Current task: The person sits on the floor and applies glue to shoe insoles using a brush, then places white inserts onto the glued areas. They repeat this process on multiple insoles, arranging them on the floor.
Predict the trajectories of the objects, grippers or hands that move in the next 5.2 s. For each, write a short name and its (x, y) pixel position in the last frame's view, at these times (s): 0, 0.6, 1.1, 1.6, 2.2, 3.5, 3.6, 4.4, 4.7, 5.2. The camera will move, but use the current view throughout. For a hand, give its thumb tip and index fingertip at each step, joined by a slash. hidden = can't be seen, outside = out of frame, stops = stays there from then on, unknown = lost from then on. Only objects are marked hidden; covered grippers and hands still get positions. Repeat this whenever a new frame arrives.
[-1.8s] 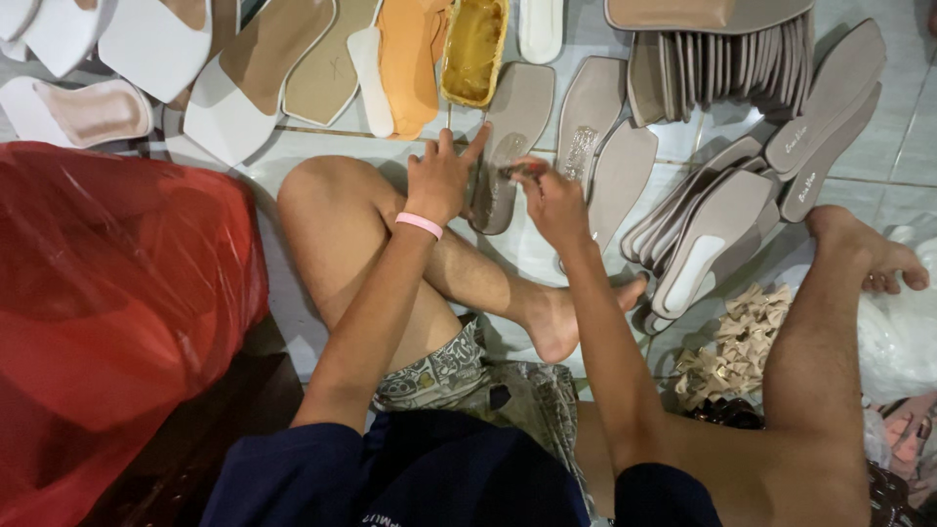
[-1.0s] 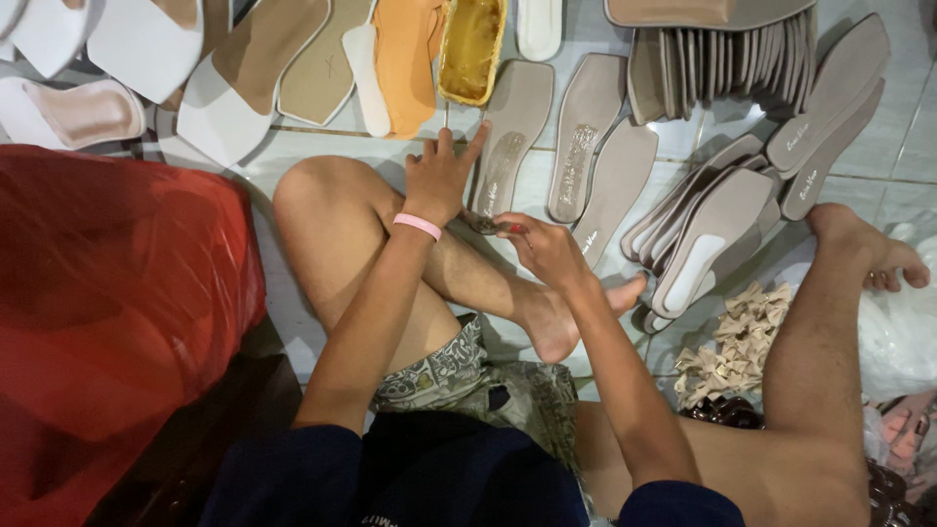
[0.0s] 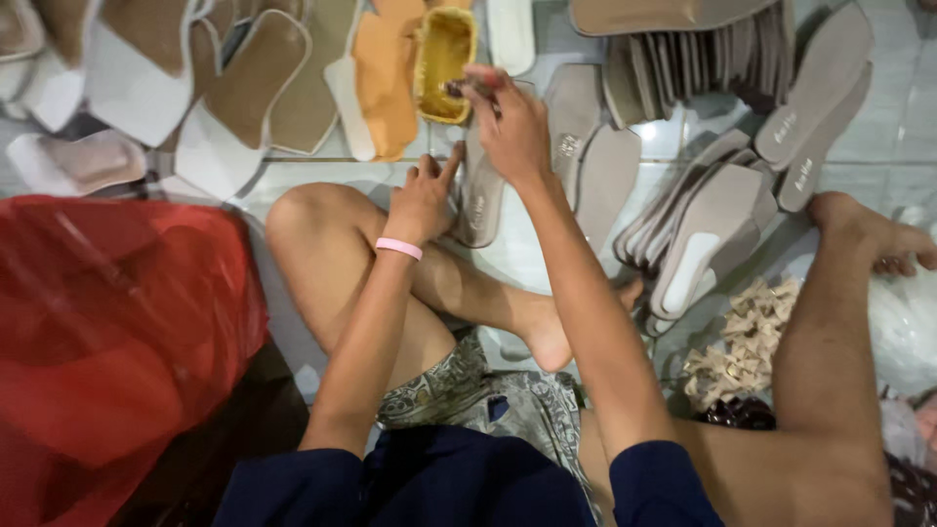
red-handled glue brush: (474, 91) (467, 70) (565, 28) (702, 197) (610, 216) (598, 271) (593, 274) (613, 239) (618, 214) (592, 269)
left hand: (439, 208)/(460, 143) (449, 137)/(412, 107) (446, 144)/(409, 112) (500, 186)/(492, 174) (545, 284)/(561, 254) (551, 279)/(547, 256) (549, 278)/(544, 251) (547, 279)/(555, 244) (549, 279)/(562, 240) (549, 278)/(562, 240)
right hand: (472, 89)/(473, 69) (460, 68)/(456, 54) (560, 31)/(557, 24) (710, 201)/(726, 188) (614, 225)/(612, 205) (605, 278)/(598, 263) (601, 283)/(596, 268) (616, 242)/(615, 231) (618, 220)/(620, 205) (599, 276)/(592, 264)

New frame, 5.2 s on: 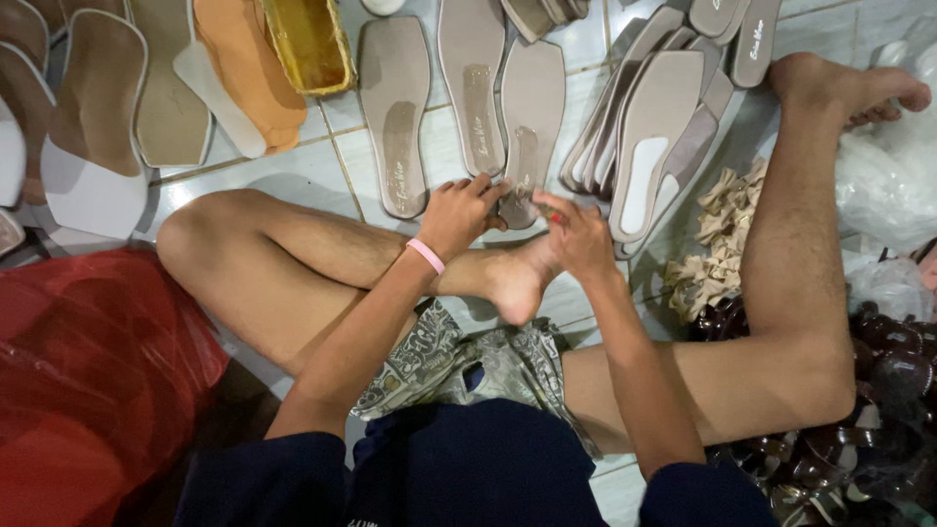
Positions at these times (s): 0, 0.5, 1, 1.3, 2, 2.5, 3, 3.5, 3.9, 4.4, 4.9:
red-handled glue brush: (543, 208) (529, 219) (553, 132) (560, 122) (554, 118) (523, 223) (533, 199) (540, 210) (546, 183) (549, 125) (562, 166)
left hand: (503, 228)/(505, 185) (492, 210)/(505, 182) (500, 230)/(505, 183) (500, 230)/(504, 183) (501, 230)/(504, 181) (491, 218)/(503, 185) (492, 220)/(502, 185) (482, 208)/(500, 181) (496, 224)/(500, 183) stops
right hand: (553, 213)/(542, 203) (543, 225)/(537, 215) (550, 135)/(556, 123) (556, 125)/(558, 113) (553, 122)/(555, 109) (547, 232)/(540, 213) (546, 213)/(534, 199) (548, 216)/(540, 210) (542, 185)/(544, 173) (545, 126)/(547, 114) (566, 171)/(560, 153)

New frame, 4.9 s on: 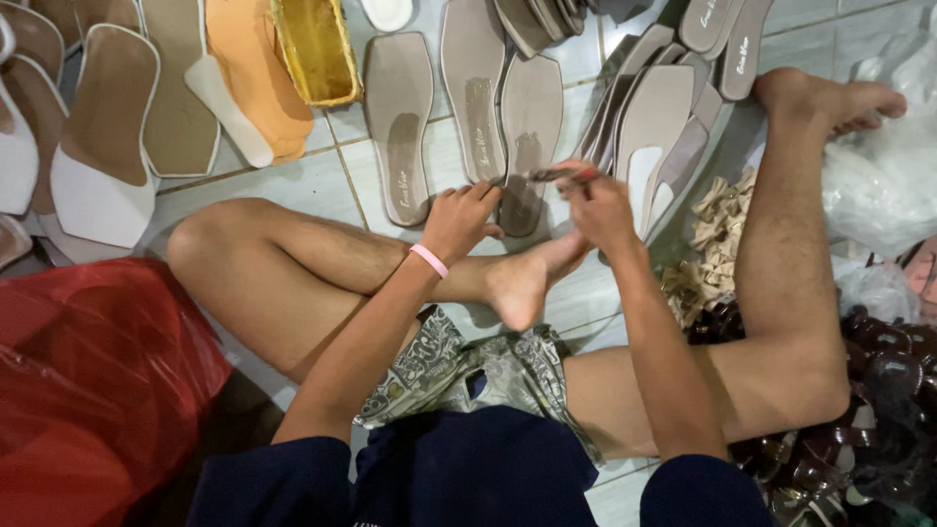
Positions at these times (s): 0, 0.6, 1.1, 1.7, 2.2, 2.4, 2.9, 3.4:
red-handled glue brush: (561, 174) (456, 94) (356, 86) (361, 86) (359, 90) stops
left hand: (498, 236)/(495, 196) (478, 248)/(476, 216) (464, 252)/(467, 233) (464, 251)/(465, 237) (465, 251)/(460, 232) (453, 270)/(461, 247) (472, 242)/(473, 235) (167, 163)/(127, 161)
right hand: (565, 180)/(559, 163) (488, 93)/(504, 68) (381, 82)/(397, 78) (376, 74)/(391, 61) (380, 104)/(416, 68) (479, 191)/(477, 184) (674, 255)/(653, 238) (580, 246)/(568, 241)

